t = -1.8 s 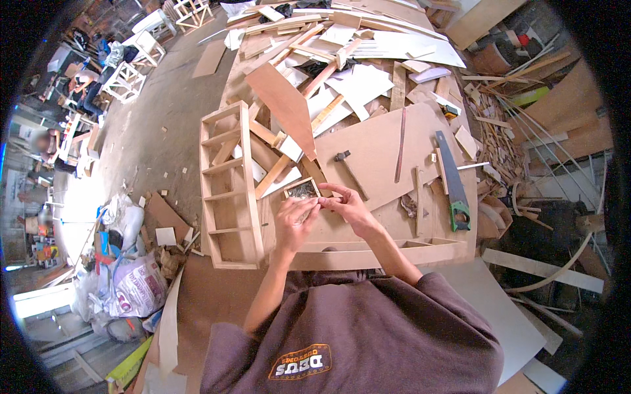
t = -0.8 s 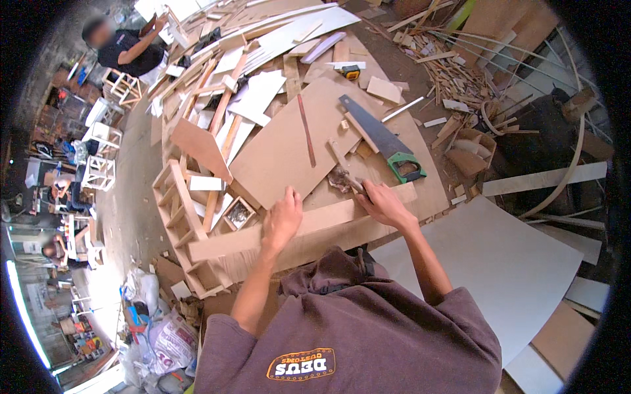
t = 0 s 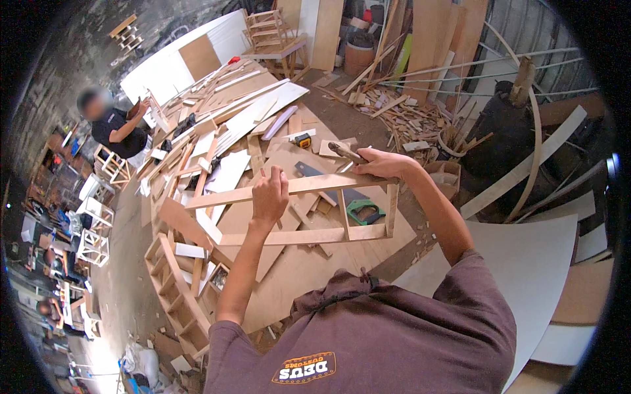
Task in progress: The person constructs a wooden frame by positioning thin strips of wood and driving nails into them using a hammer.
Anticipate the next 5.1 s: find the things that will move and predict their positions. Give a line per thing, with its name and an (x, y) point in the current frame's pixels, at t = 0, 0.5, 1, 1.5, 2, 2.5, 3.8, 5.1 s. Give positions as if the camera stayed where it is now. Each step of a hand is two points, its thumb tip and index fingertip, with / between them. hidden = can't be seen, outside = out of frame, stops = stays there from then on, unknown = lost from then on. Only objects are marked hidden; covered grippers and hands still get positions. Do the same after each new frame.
hammer with wooden handle: (349, 155) (366, 136) (360, 146) (362, 159) (364, 238) (354, 232) (355, 230) (358, 252)
long wooden frame with one crossbar: (301, 209) (309, 204) (301, 211) (301, 218) (300, 260) (301, 277) stops
left hand: (282, 175)/(279, 173) (277, 148)/(276, 147) (275, 157)/(273, 156) (281, 172)/(278, 170) (293, 246)/(290, 246) (297, 264)/(294, 263) (338, 254)/(337, 250) (340, 258)/(340, 255)
right hand: (352, 172)/(357, 167) (371, 160)/(376, 152) (364, 169)/(372, 158) (365, 184)/(368, 172) (370, 257)/(368, 239) (367, 248)/(358, 229) (364, 245)/(357, 225) (367, 262)/(366, 252)

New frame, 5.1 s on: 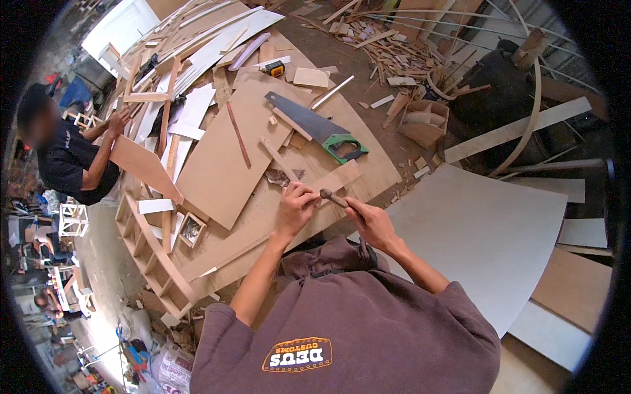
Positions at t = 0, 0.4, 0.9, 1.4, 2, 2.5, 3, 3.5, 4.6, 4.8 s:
left hand: (317, 203)/(317, 199) (318, 202)/(317, 199) (318, 203)/(316, 199) (321, 207)/(312, 175) (321, 205)/(308, 177) (322, 203)/(308, 184) stops
right hand: (348, 211)/(347, 198) (347, 212)/(346, 199) (348, 211)/(347, 198) (349, 207)/(348, 195) (347, 207)/(347, 193) (346, 212)/(346, 197) (344, 211)/(343, 195) (347, 212)/(346, 196) (348, 205)/(348, 194) (349, 198)/(349, 191)

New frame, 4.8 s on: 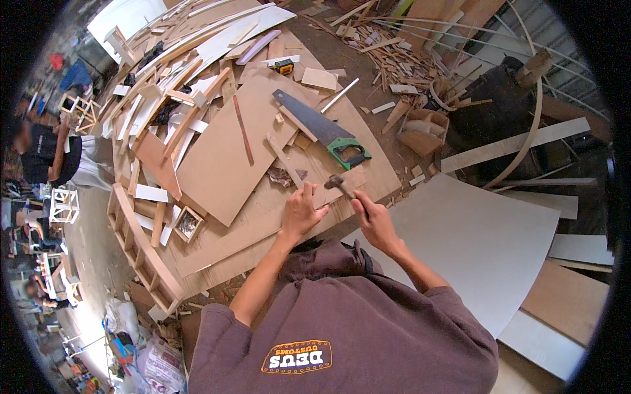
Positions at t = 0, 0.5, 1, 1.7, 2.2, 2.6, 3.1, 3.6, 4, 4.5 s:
hammer with wooden handle: (346, 191) (357, 173) (343, 193) (347, 182) (341, 191) (340, 199) (341, 200) (345, 198) (353, 194) (344, 205)
right hand: (355, 202)/(354, 194) (363, 187)/(358, 190) (354, 196)/(352, 195) (356, 200)/(357, 185) (352, 200)/(352, 191) (353, 211)/(353, 199) (355, 208)/(355, 193) (357, 212)/(355, 200) (364, 213)/(365, 197) (354, 217)/(352, 203)

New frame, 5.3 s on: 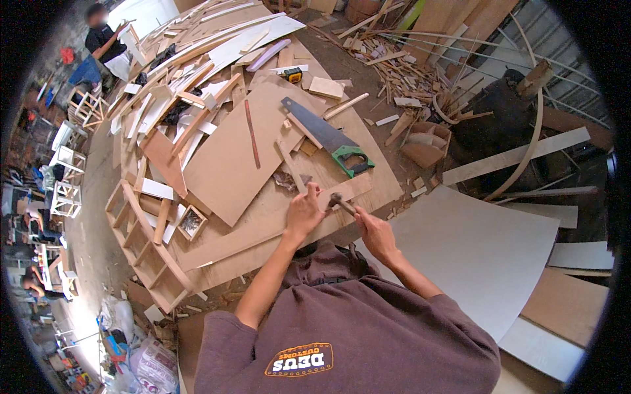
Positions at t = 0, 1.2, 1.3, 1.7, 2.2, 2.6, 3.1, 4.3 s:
hammer with wooden handle: (345, 205) (403, 110) (396, 97) (366, 75) (364, 81) (380, 88) (383, 97) (377, 107)
long wooden frame with one crossbar: (276, 226) (278, 151) (270, 147) (244, 147) (273, 137) (295, 129) (305, 132) (301, 141)
left hand: (327, 209)/(315, 191) (232, 152)/(216, 133) (221, 150)/(203, 134) (192, 159)/(177, 149) (208, 116)/(224, 112) (236, 99)/(249, 101) (250, 96)/(263, 91) (255, 104)/(265, 103)
right hand: (358, 221)/(356, 211) (379, 118)/(387, 115) (371, 107)/(379, 103) (317, 118)/(348, 87) (328, 103)/(347, 92) (356, 100)/(365, 100) (370, 103)/(370, 108) (353, 114)/(363, 114)

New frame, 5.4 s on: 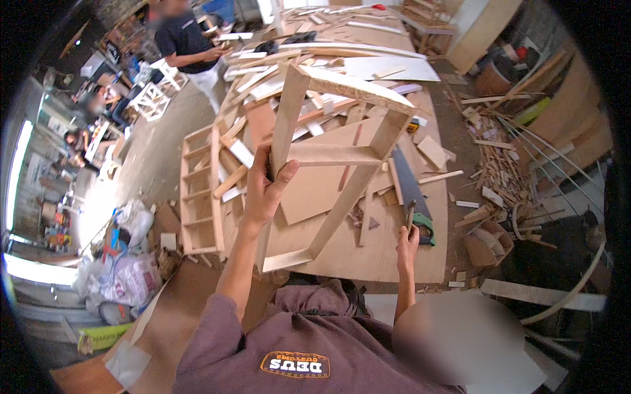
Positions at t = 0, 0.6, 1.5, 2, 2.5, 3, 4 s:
hammer with wooden handle: (410, 217) (377, 219) stops
long wooden frame with one crossbar: (320, 172) (283, 228) (276, 244) (267, 249) stops
left hand: (297, 161)/(283, 148) (327, 224)/(311, 201) (246, 235)/(245, 235) (247, 241)/(247, 237) (241, 236)/(241, 229) stops
right hand: (404, 226)/(406, 224) (398, 218)/(404, 209) (286, 210)/(289, 206) (274, 200)/(275, 194) (274, 202)/(274, 200) (272, 205)/(273, 204) (271, 206)/(272, 205)

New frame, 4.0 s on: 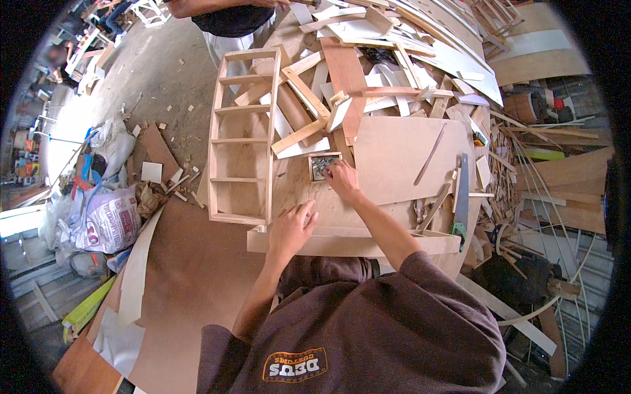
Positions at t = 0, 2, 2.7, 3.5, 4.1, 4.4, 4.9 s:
long wooden frame with one crossbar: (351, 243) (351, 242) (354, 242) (398, 256) (417, 252) (413, 243) (412, 241)
small metal nail: hidden hidden hidden (473, 262) (468, 261) (457, 252) (451, 245)
left hand: (316, 215)/(312, 202) (317, 215)/(312, 202) (326, 219)/(320, 205) (407, 270)/(430, 245) (432, 265)/(452, 246) (434, 258)/(441, 237) (439, 258)/(443, 237)
right hand: (328, 173)/(329, 171) (327, 173)/(332, 172) (353, 168)/(350, 164) (473, 266)/(473, 260) (467, 265)/(468, 261) (457, 257)/(458, 252) (451, 249)/(452, 245)

